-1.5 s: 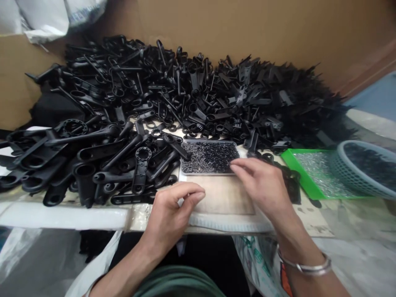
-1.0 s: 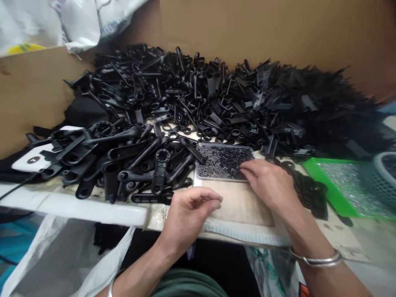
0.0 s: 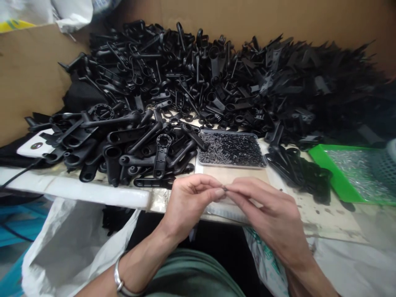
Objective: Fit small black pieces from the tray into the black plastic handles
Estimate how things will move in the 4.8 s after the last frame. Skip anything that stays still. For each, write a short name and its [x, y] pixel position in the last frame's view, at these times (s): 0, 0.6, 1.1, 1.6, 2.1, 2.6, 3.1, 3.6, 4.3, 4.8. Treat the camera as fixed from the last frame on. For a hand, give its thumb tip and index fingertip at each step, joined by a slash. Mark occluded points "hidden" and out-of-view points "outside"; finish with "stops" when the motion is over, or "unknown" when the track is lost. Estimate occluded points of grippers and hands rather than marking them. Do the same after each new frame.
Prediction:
black plastic handle with ring end: [195, 137] [195, 137] [207, 158] [226, 189] [222, 193] [229, 197] [226, 197] [227, 197] [225, 197] [224, 195]
small black pin piece: [225, 190] [228, 185] [243, 192] [269, 190] [257, 196] [242, 199] [235, 198] hidden hidden hidden
left hand: [228, 191]/[226, 188] [224, 188]/[229, 184] [217, 146]/[219, 151] [222, 177]/[225, 175] [205, 189]/[211, 179] [225, 204]/[229, 198] [221, 205]/[227, 197] [221, 202]/[227, 196] [220, 202]/[225, 201] [212, 200]/[224, 199]
right hand: [231, 193]/[225, 190] [235, 188]/[231, 189] [249, 197]/[245, 198] [272, 196]/[271, 192] [262, 198]/[257, 196] [247, 204]/[244, 205] [239, 204]/[237, 204] [237, 204]/[233, 207] [237, 198]/[239, 212] [247, 204]/[235, 209]

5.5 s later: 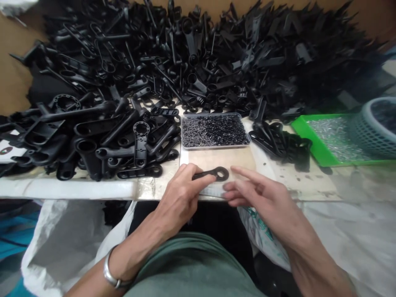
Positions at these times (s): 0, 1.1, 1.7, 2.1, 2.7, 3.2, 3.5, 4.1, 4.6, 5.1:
black plastic handle with ring end: [210, 174] [214, 172] [217, 171] [219, 170] [220, 172] [223, 172] [222, 173] [304, 142] hidden hidden
left hand: [199, 183]/[217, 179] [199, 182]/[220, 175] [201, 184]/[224, 176] [203, 185]/[221, 172] [205, 188]/[224, 177] [207, 190]/[225, 178] [215, 191]/[231, 178] [171, 177]/[185, 167] [159, 169]/[169, 163] [166, 173]/[177, 168]
right hand: [235, 178]/[229, 166] [232, 175]/[228, 159] [235, 174]/[233, 157] [236, 171]/[231, 159] [236, 173]/[230, 159] [236, 174]/[231, 160] [242, 168]/[236, 154] [298, 121]/[290, 123] [285, 148]/[278, 145] [290, 156]/[284, 147]

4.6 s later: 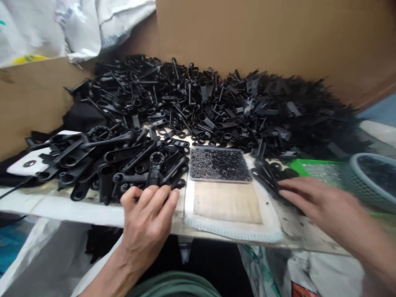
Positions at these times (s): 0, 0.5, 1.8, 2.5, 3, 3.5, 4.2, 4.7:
black plastic handle with ring end: hidden hidden hidden [200, 206] [204, 204] [203, 203] [203, 202] [208, 203]
left hand: [170, 200]/[180, 195] [176, 204]/[187, 201] [168, 179]/[168, 180] [190, 208]/[189, 219] [197, 209]/[203, 203] [198, 207]/[204, 203] [198, 207]/[202, 203] [195, 178]/[197, 185]
right hand: [287, 192]/[280, 187] [292, 200]/[285, 189] [264, 193]/[262, 194] [224, 209]/[219, 199] [209, 172]/[205, 171] [215, 179]/[212, 182] [221, 197]/[215, 199] [239, 183]/[234, 181]

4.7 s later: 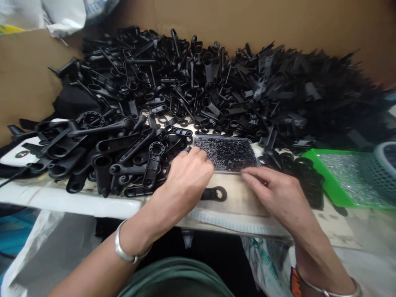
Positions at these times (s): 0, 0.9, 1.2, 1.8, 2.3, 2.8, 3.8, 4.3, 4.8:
small black pin piece: hidden hidden hidden hidden [247, 176] [234, 175] [230, 184] [231, 188] [234, 189]
left hand: [198, 169]/[201, 177] [202, 161]/[206, 165] [204, 161]/[207, 165] [206, 155]/[206, 165] [201, 155]/[208, 160] [221, 164]/[224, 170] [235, 187]/[224, 176] [235, 190]/[227, 179] [241, 188]/[228, 178]
right hand: [246, 174]/[240, 172] [240, 156]/[233, 156] [241, 157]/[234, 158] [245, 162]/[240, 162] [247, 180]/[246, 178] [239, 179]/[234, 173] [230, 189]/[232, 180] [233, 192]/[230, 184] [235, 190]/[235, 186]

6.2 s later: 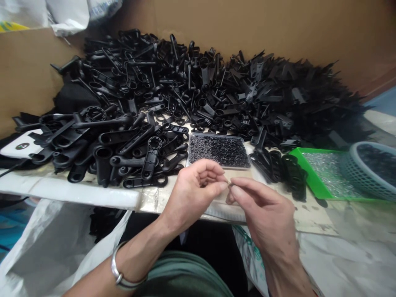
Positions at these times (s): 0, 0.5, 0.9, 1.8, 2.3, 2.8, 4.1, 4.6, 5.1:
black plastic handle with ring end: hidden hidden hidden hidden [213, 187] [207, 184] [206, 193] [204, 192] [203, 191]
small black pin piece: [230, 185] [229, 185] [229, 184] [230, 184] [230, 186] [225, 192] hidden hidden hidden
left hand: [230, 184]/[225, 174] [229, 186]/[226, 175] [229, 186]/[226, 177] [231, 188]/[228, 179] [210, 190]/[217, 182] [196, 192]/[201, 187] [203, 200]/[207, 192] [204, 198]/[209, 192] [207, 199]/[208, 195]
right hand: [231, 188]/[232, 178] [232, 188]/[234, 178] [232, 189]/[231, 183] [233, 190]/[231, 186] [233, 190]/[232, 191] [229, 194]/[227, 196] [220, 200]/[219, 205] [218, 197]/[217, 204] [216, 194]/[220, 207]

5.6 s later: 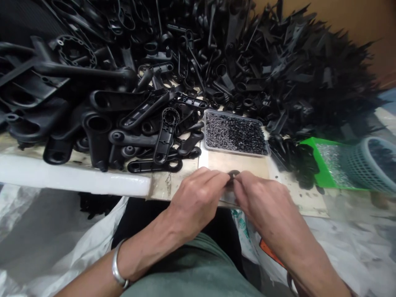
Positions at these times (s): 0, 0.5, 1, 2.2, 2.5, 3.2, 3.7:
black plastic handle with ring end: [231, 176] [230, 177] [238, 181] [247, 190] [251, 191] [327, 162] hidden
left hand: [221, 185]/[230, 183] [224, 185]/[229, 184] [232, 187]/[240, 182] [246, 198]/[257, 195] [251, 202]/[259, 198] [230, 193]/[250, 188] [217, 192]/[238, 188]
right hand: [244, 187]/[241, 196] [236, 181]/[245, 191] [254, 185]/[251, 165] [258, 189]/[251, 173] [254, 189]/[251, 174] [338, 154]/[333, 134] [283, 148]/[276, 138]

